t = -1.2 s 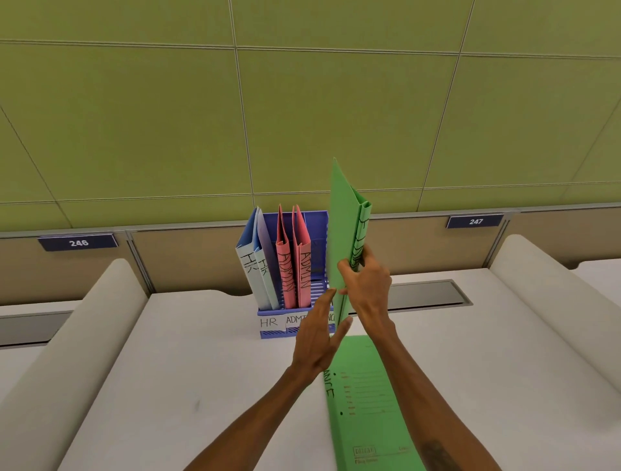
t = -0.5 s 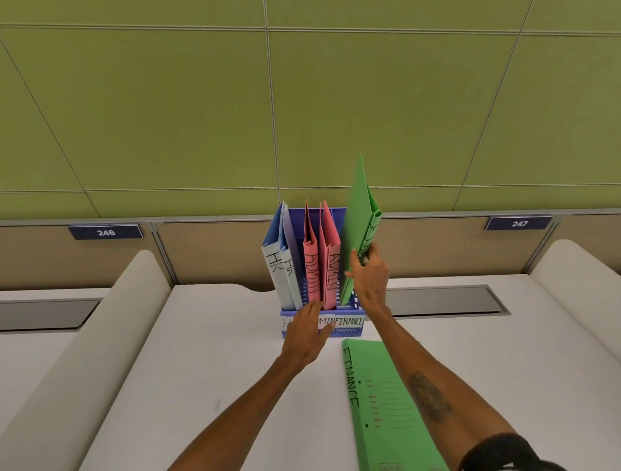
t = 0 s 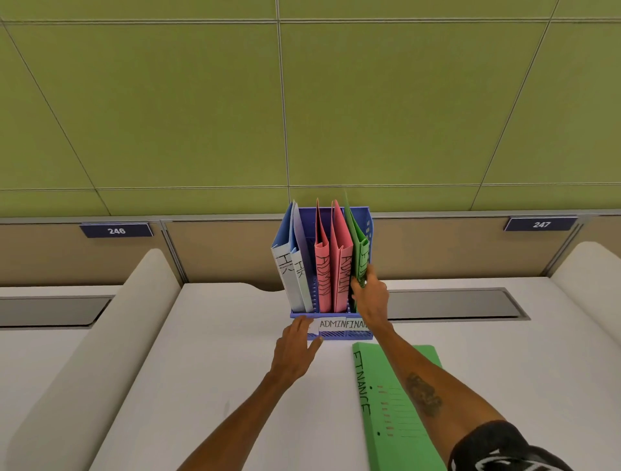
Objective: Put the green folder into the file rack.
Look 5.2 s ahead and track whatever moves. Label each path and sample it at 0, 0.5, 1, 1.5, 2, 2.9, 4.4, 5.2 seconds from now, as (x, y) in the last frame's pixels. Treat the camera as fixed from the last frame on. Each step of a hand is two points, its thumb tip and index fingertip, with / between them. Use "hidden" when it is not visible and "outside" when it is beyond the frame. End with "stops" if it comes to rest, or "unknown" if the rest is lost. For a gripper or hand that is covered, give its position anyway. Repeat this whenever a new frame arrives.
green FINANCE folder: (359, 251) (351, 261) stops
green FINANCE folder: (400, 413) (400, 413) (400, 413) (408, 424) (418, 425) (410, 317) (380, 234) (369, 249)
left hand: (323, 336)/(312, 317) (320, 350)/(308, 331) (345, 391)/(336, 368) (381, 422)/(367, 408) (402, 430)/(384, 406) (400, 364)/(390, 334) (332, 324)/(321, 311) (304, 326)/(294, 315)
right hand: (351, 276)/(357, 266) (351, 300)/(355, 285) (401, 368)/(403, 349) (450, 427)/(458, 412) (461, 422)/(466, 409) (422, 319)/(444, 302) (377, 256)/(386, 242) (357, 271)/(365, 261)

